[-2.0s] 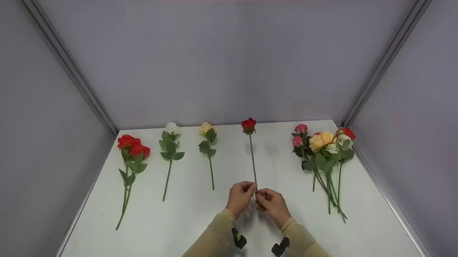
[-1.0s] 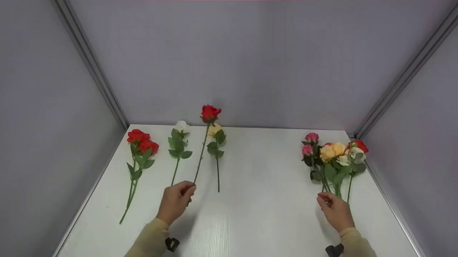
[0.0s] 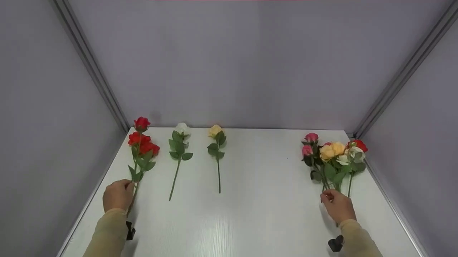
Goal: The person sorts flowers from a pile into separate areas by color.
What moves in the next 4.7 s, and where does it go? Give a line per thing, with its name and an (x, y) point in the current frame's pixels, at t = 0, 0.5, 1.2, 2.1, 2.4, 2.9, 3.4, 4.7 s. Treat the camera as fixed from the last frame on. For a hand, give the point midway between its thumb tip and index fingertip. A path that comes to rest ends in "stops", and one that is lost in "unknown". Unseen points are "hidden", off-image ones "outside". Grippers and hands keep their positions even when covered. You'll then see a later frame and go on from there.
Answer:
dark red leafless rose: (137, 152) (142, 160) (140, 164) stops
yellow rose with leaves: (331, 176) (331, 176) (331, 176) (334, 176) (333, 174) (332, 162) (315, 159) (248, 152)
left hand: (131, 184) (132, 191) (132, 195) (129, 195) (129, 188) (164, 176) (227, 192) (243, 191)
right hand: (321, 195) (322, 195) (332, 196) (339, 200) (338, 195) (329, 185) (304, 181) (274, 186)

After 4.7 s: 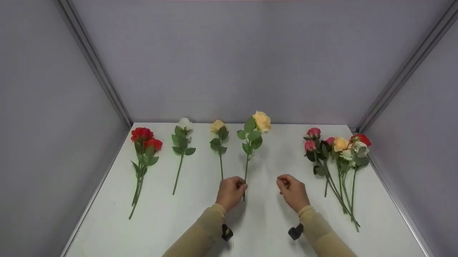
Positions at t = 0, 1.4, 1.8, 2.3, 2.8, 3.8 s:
yellow rose with leaves: (251, 146) (221, 153) stops
short pink rose with leaves: (319, 168) (319, 168) (319, 168) (318, 169) (317, 168) (310, 171)
left hand: (245, 185) (221, 180) stops
right hand: (276, 180) (329, 189) (321, 193) (323, 195) (326, 191) (331, 197)

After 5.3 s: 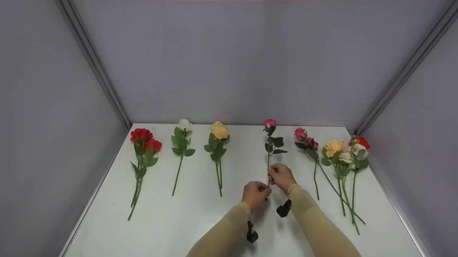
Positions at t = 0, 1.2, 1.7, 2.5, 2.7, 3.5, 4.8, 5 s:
short pink rose with leaves: (270, 148) (258, 151) stops
left hand: (269, 191) (259, 186) stops
right hand: (267, 170) (331, 184) (329, 183) (324, 186) (316, 190) (318, 190) (331, 187) (330, 183)

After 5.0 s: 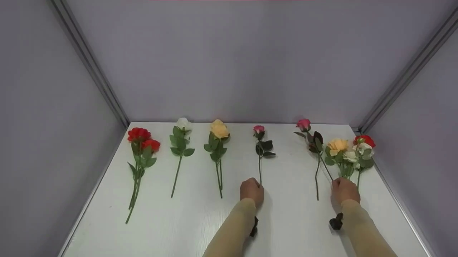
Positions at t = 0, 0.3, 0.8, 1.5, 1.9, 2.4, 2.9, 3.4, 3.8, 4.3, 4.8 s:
long pink rose with leaves: (322, 157) (328, 147) (306, 138) (272, 138) (262, 143) (262, 150) (257, 155) stops
left hand: (260, 187) (260, 187) (270, 190) (272, 195) (271, 190) (267, 197) (260, 189) stops
right hand: (334, 183) (331, 174) (305, 163) (268, 159) (264, 163) (262, 172) (262, 179) (262, 182) (261, 181) (283, 182) (355, 198)

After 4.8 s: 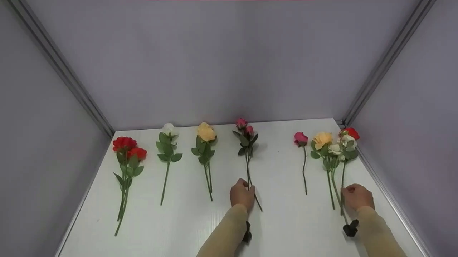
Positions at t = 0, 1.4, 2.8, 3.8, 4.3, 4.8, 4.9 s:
bright red rose with leaves: (344, 163) (360, 158) (274, 133) (205, 118) (136, 124) (124, 157) (119, 159)
left hand: (251, 186) (251, 187) (267, 202) (199, 186) (129, 187) (108, 212) (105, 215)
right hand: (342, 189) (357, 193) (265, 187) (265, 196) (261, 198) stops

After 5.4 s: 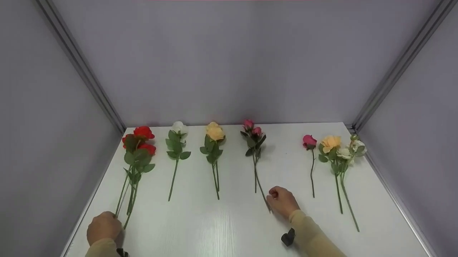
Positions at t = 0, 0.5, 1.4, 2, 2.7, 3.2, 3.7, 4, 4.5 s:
left hand: (114, 220) (118, 219) (120, 220) (118, 223) (139, 210) (178, 202) (211, 190) (217, 186) (217, 188)
right hand: (267, 195) (264, 198) (265, 196) (265, 195) (297, 199) (320, 194) (311, 193) (310, 193) (314, 195)

